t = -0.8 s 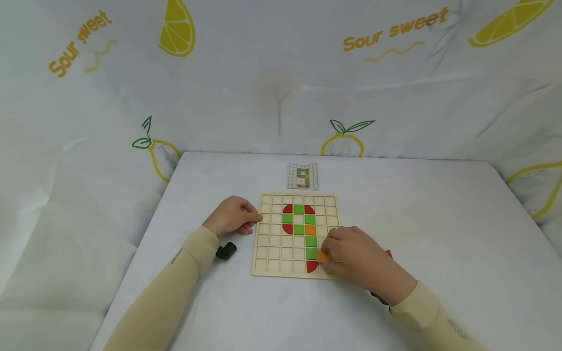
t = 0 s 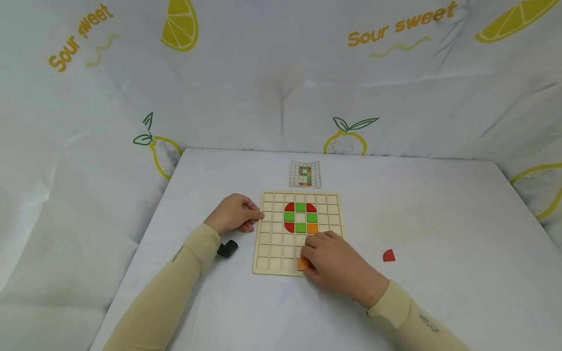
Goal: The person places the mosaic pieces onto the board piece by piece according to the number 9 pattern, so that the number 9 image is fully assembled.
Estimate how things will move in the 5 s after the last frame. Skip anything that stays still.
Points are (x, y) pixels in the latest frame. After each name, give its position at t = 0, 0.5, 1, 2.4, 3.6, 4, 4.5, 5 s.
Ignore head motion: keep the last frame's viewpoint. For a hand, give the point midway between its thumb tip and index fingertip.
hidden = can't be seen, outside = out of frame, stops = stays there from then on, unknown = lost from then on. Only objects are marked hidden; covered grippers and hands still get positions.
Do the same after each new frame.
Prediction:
red quarter-circle mosaic tile: (389, 255) (389, 255) (389, 255) (389, 255) (336, 244) (315, 246) (289, 259) (286, 262)
right hand: (313, 267) (312, 267) (317, 266) (397, 265) (345, 251) (325, 253) (301, 263) (298, 266)

